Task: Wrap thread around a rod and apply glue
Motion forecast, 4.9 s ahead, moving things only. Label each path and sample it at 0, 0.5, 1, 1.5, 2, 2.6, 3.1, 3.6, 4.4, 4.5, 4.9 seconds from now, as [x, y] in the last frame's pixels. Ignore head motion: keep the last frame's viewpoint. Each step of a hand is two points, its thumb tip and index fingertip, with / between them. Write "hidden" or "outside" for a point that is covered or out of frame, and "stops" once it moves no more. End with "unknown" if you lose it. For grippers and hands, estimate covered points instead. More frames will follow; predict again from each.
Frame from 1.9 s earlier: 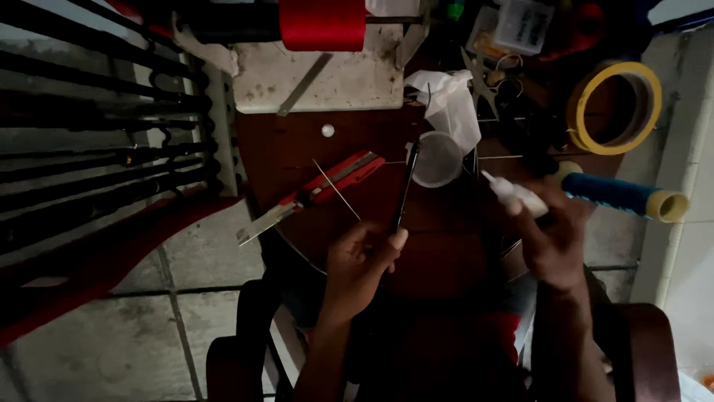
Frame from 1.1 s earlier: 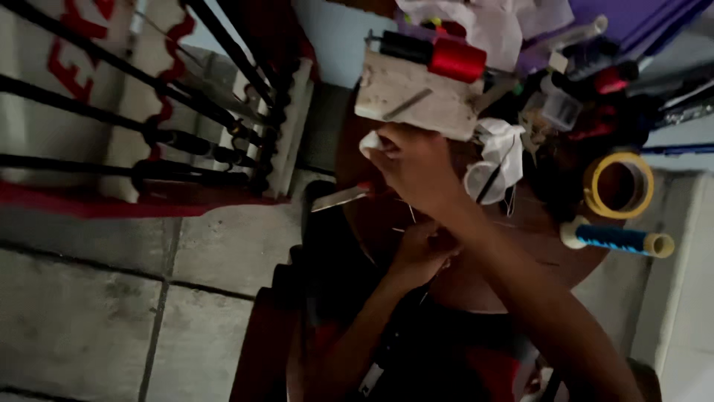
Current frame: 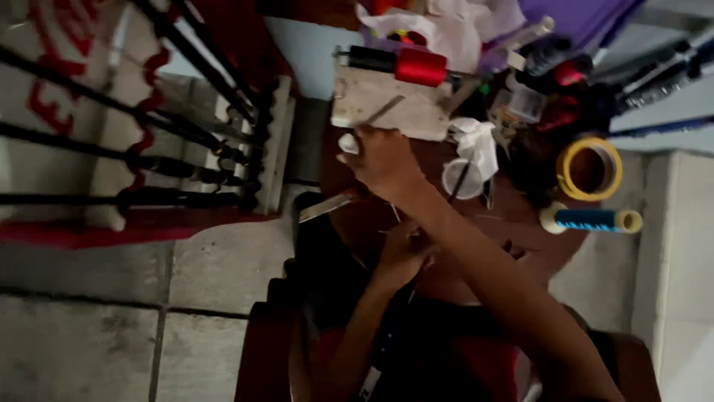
black and blue fishing rod section: [426, 255] [445, 247] [475, 259] [488, 264] [497, 287] [483, 282] [479, 280] [458, 270] [445, 259] [449, 260] [481, 261]
left hand: [440, 235]/[439, 242] [456, 237]/[448, 244] [488, 255]/[476, 259] [510, 258]/[494, 259] [514, 290]/[505, 289] [495, 283]/[491, 286] [487, 280]/[486, 283] [463, 267]/[463, 272] [453, 258]/[444, 264] [461, 249]/[458, 258] [501, 244]/[494, 252]
right hand: [343, 152]/[360, 147] [561, 233]/[558, 228] [533, 214]/[529, 221] [502, 278]/[495, 286] [479, 305]/[470, 311] [482, 314]/[473, 311] [525, 285]/[521, 259] [553, 264]/[555, 250] [574, 267]/[576, 254] [574, 276]/[581, 248] [548, 245]/[522, 237]

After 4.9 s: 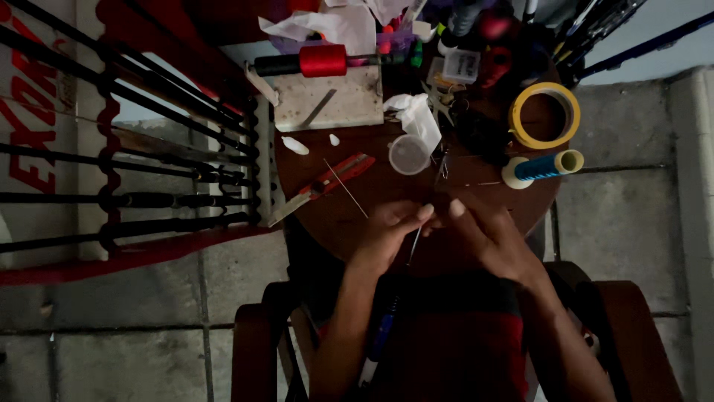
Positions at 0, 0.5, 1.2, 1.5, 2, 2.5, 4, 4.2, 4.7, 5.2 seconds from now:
black and blue fishing rod section: [418, 231] [410, 225] [409, 226] [406, 226] [408, 230] [415, 236] [428, 236] [428, 236] [433, 241] [435, 246]
left hand: [432, 211]/[432, 220] [421, 206]/[424, 212] [424, 208]/[423, 211] [419, 203]/[418, 205] [425, 213]/[420, 206] [434, 217]/[425, 196] [446, 230]/[439, 207] [445, 229]/[437, 206] [448, 237]/[441, 214] [449, 247]/[444, 220]
right hand: [446, 203]/[428, 200] [462, 202]/[457, 201] [458, 207]/[450, 209] [485, 199]/[475, 189] [475, 202]/[478, 202] [475, 219]/[469, 211] [469, 230]/[471, 222] [469, 228]/[470, 221] [473, 224]/[470, 220] [461, 230]/[458, 225]

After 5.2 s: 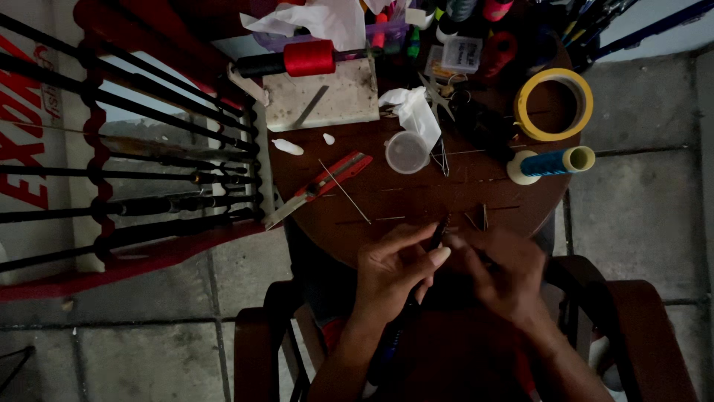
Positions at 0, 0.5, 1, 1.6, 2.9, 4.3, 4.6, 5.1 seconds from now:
black and blue fishing rod section: [430, 255] [411, 247] [379, 311] [380, 294] [375, 228] [390, 234] stops
thin applicator stick: [345, 192] [345, 192] [345, 192] [303, 171] [433, 174] [427, 222] [427, 221] [436, 218]
left hand: [444, 256]/[439, 226] [427, 234]/[418, 211] [411, 213]/[413, 205] [402, 219]/[399, 205] [390, 210]/[379, 190] [405, 225]/[396, 204] stops
right hand: [456, 238]/[454, 233] [437, 258]/[436, 258] [348, 210]/[349, 211] [322, 199]/[329, 189] [438, 185]/[450, 179] [450, 242]/[452, 236] [450, 241]/[451, 234] [463, 238]/[463, 238]

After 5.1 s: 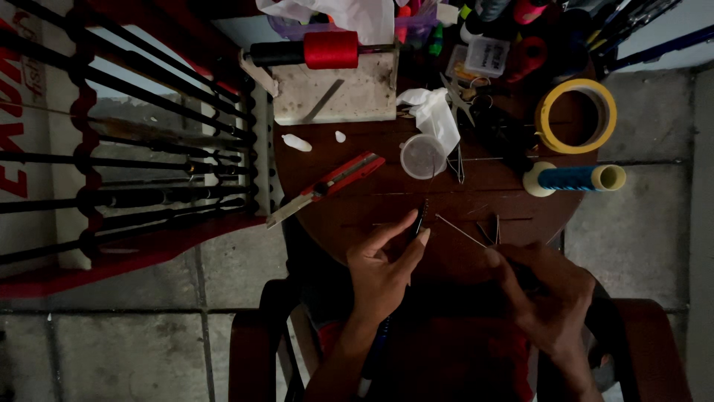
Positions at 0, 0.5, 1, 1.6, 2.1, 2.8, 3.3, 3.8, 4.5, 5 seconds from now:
black and blue fishing rod section: [412, 246] [420, 247] [428, 272] [418, 256] [438, 266] [443, 270] [443, 272] [448, 264] stops
thin applicator stick: [464, 233] [416, 203] [330, 180] [349, 198] stops
metal nail clipper: [492, 231] [492, 231] [492, 231] [488, 233] [485, 235] [538, 255] [563, 249] [468, 223] [464, 234] [463, 235]
left hand: [427, 236]/[419, 213] [433, 229]/[427, 211] [445, 228]/[441, 214] [437, 240]/[431, 220] [455, 257]/[443, 229] [458, 262]/[452, 235] [461, 265]/[450, 229] [465, 261]/[459, 233] stops
right hand: [492, 257]/[491, 255] [445, 233]/[444, 223] [347, 199]/[357, 198] [449, 222]/[453, 213] [482, 250]/[489, 219] [537, 270]/[524, 258] [556, 260]/[552, 263] [498, 249]/[463, 185] [497, 258]/[462, 216] [494, 261]/[461, 222]

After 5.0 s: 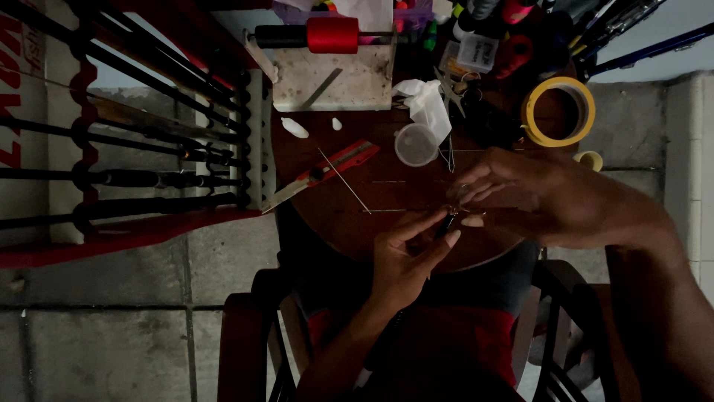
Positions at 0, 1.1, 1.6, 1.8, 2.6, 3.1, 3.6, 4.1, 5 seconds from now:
black and blue fishing rod section: [440, 239] [437, 240] [442, 240] [439, 242] [430, 259] [433, 259] [431, 260] stops
metal nail clipper: [455, 199] [541, 170] [491, 232] stops
left hand: [454, 237]/[450, 211] [453, 236]/[434, 198] [454, 235]/[446, 207] [452, 236]/[442, 207] [446, 252]/[435, 242] [449, 257]/[446, 230] [439, 257]/[444, 236] [446, 258]/[432, 256] [441, 262]/[426, 258]
right hand: [483, 226]/[453, 190] [539, 193]/[551, 152] [484, 223]/[504, 221] [507, 219]/[514, 220] [503, 249]/[498, 254] [511, 257]/[502, 258] [516, 253]/[510, 259] [520, 253]/[512, 257] [521, 260]/[512, 264]

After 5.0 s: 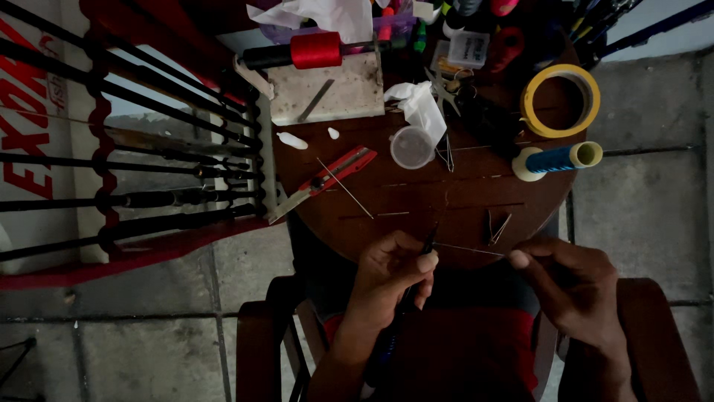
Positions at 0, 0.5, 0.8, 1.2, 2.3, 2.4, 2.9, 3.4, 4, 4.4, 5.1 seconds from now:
black and blue fishing rod section: [422, 265] [428, 267] [431, 269] [430, 264] [441, 264] [443, 266] [449, 267] [450, 266] [448, 264] [440, 258] [439, 248]
thin strand of wrapping thread: [471, 250] [474, 251] [473, 252] [475, 239] [482, 242] [483, 242] [482, 244] [480, 244] hidden hidden hidden
left hand: [433, 264]/[419, 260] [443, 272]/[436, 260] [443, 267]/[433, 266] [438, 245]/[449, 248] [449, 251]/[456, 257] [450, 255]/[458, 254] [457, 253]/[470, 251] [459, 251]/[473, 248] [469, 249]/[463, 253] [468, 242]/[461, 247] [452, 209]/[448, 213]
right hand: [517, 257]/[509, 261] [514, 258]/[507, 259] [512, 260]/[505, 259] [509, 250]/[501, 247] [511, 252]/[506, 252] [511, 251]/[505, 254] [502, 252]/[497, 254] [496, 251]/[490, 247] [493, 250]/[491, 235] [495, 249]/[486, 227] [439, 226]/[440, 199]

